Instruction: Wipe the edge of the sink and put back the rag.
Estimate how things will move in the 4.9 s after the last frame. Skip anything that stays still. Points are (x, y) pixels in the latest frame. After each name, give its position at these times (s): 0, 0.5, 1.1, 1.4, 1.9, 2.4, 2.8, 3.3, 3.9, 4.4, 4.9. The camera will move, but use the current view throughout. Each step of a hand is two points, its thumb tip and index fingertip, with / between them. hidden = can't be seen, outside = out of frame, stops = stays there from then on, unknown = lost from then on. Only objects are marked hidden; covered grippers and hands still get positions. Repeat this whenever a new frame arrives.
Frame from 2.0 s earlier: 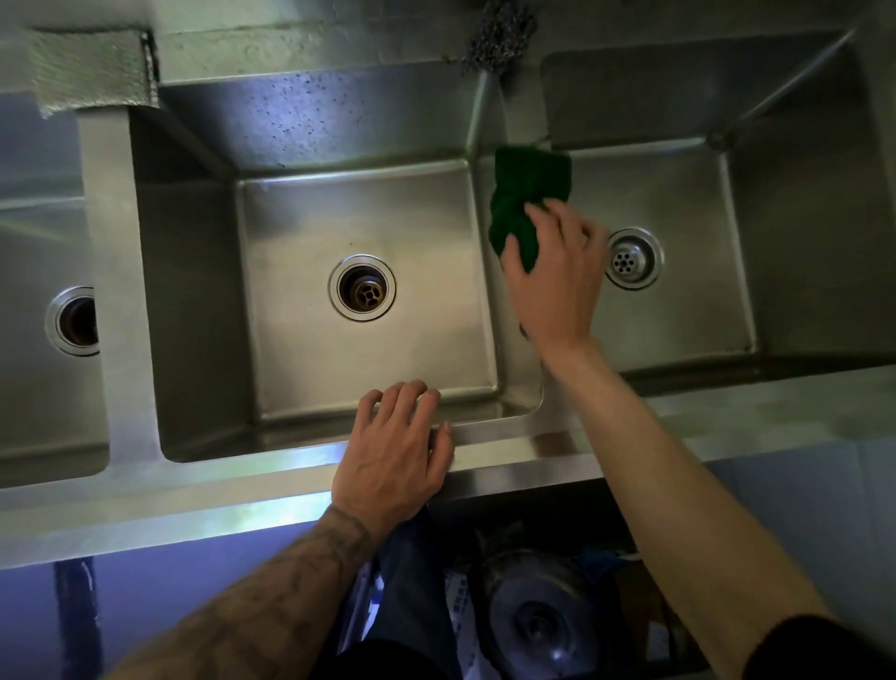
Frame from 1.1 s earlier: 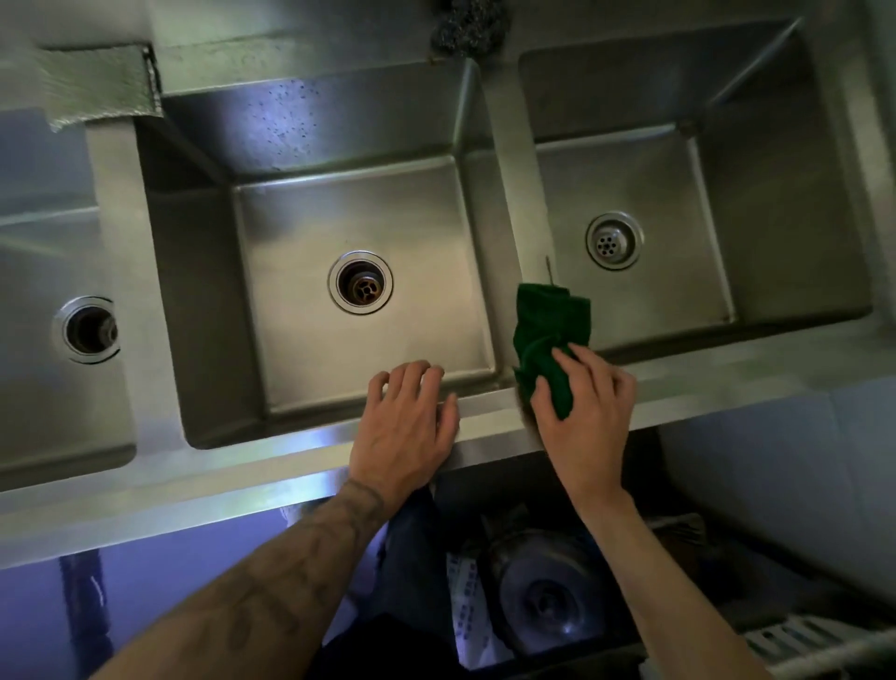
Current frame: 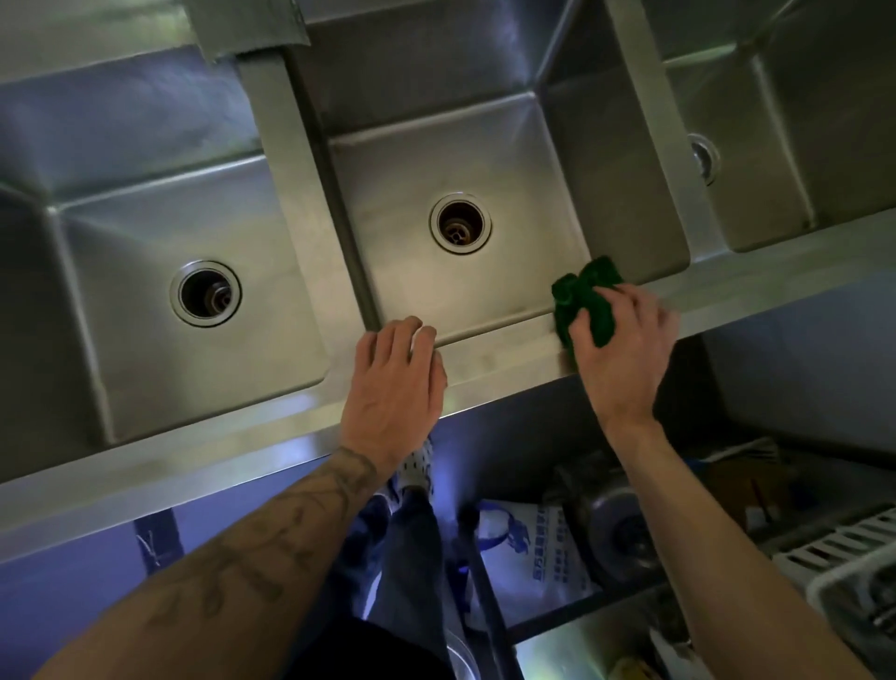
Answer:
green rag: (585, 301) (434, 355) (313, 272) (291, 209) (273, 140) (267, 118) (267, 121) (296, 260) (242, 422) (91, 475) outside
left hand: (429, 353)/(420, 336) (290, 382)/(283, 361) (231, 402)/(218, 383) (231, 403)/(220, 388) (231, 404)/(220, 389) (229, 405)/(221, 390) (229, 405)/(221, 390) (230, 404)/(219, 386) (171, 412)/(185, 391) (93, 493)/(82, 465) outside
right hand: (584, 311)/(602, 296) (435, 370)/(450, 346) (304, 307)/(321, 278) (285, 245)/(301, 220) (269, 173)/(287, 150) (264, 156)/(284, 138) (264, 162)/(283, 143) (301, 306)/(310, 275) (239, 440)/(252, 407) (76, 466)/(87, 433) (139, 417)/(155, 396)

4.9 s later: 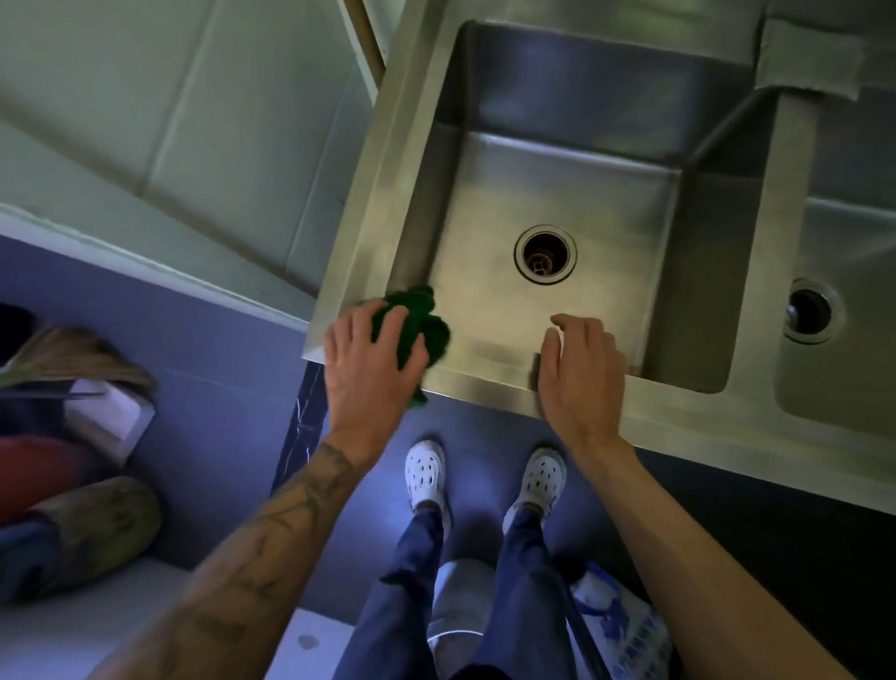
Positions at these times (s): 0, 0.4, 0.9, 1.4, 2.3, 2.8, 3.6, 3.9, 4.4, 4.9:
green rag: (413, 332) (387, 300) (381, 262) (415, 145) (448, 76) (438, 93) (406, 182) (377, 281) (475, 387) outside
left hand: (413, 340)/(394, 317) (379, 314)/(353, 303) (384, 280)/(359, 263) (418, 165)/(400, 136) (445, 99)/(428, 66) (434, 112)/(417, 82) (400, 205)/(386, 174) (370, 312)/(360, 277) (448, 420)/(459, 379) (846, 612)/outside
right hand: (555, 336)/(556, 324) (475, 327)/(484, 330) (479, 328)/(487, 340) (480, 332)/(486, 339) (479, 331)/(486, 339) (481, 333)/(487, 340) (483, 331)/(489, 337) (481, 330)/(491, 329) (535, 417)/(541, 387) outside

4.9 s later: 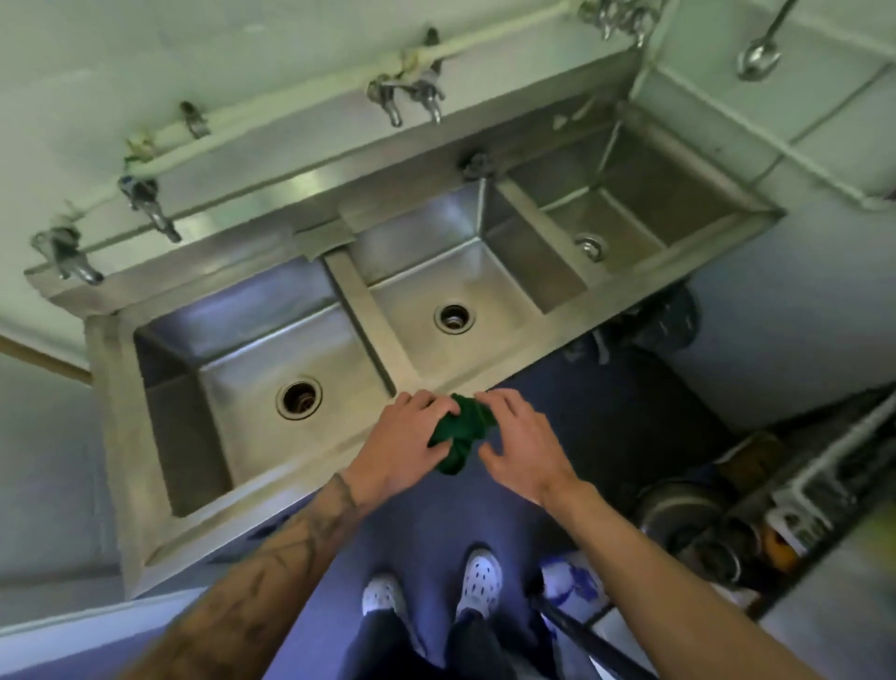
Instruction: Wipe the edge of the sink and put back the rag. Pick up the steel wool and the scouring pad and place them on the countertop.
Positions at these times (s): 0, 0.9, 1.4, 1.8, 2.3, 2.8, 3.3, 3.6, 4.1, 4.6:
green rag: (461, 428) outside outside outside outside outside outside outside stops
left hand: (445, 440)/(455, 410) outside outside outside outside (879, 614)/outside (886, 579)/outside (798, 402)/(809, 364) (555, 186)/(552, 162) (377, 200)/(363, 186)
right hand: (483, 444)/(475, 399) outside outside outside outside outside outside (868, 431)/(878, 408) (634, 187)/(650, 163) (477, 170)/(478, 157)

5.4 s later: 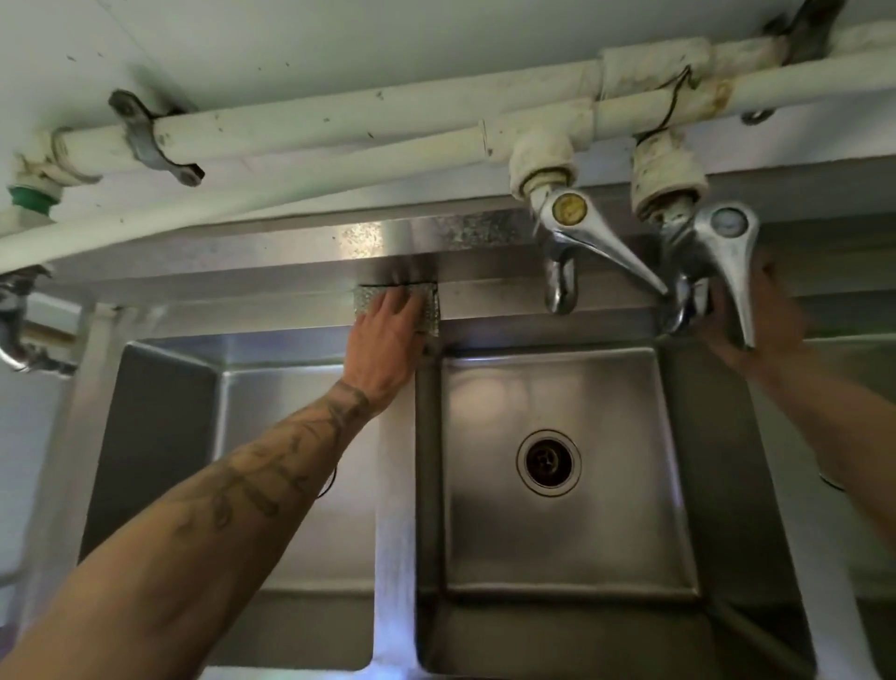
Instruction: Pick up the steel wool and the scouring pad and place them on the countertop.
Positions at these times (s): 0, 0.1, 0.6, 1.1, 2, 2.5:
silver scouring pad: (396, 306) (397, 305) (454, 343) outside hidden outside
steel wool ball: (719, 326) (717, 333) (703, 375) outside hidden outside
left hand: (418, 341)/(418, 308) (416, 330)/(417, 314) (458, 358)/(462, 359) outside unknown
right hand: (695, 305)/(692, 275) (692, 317)/(699, 281) (664, 409)/(694, 364) outside unknown

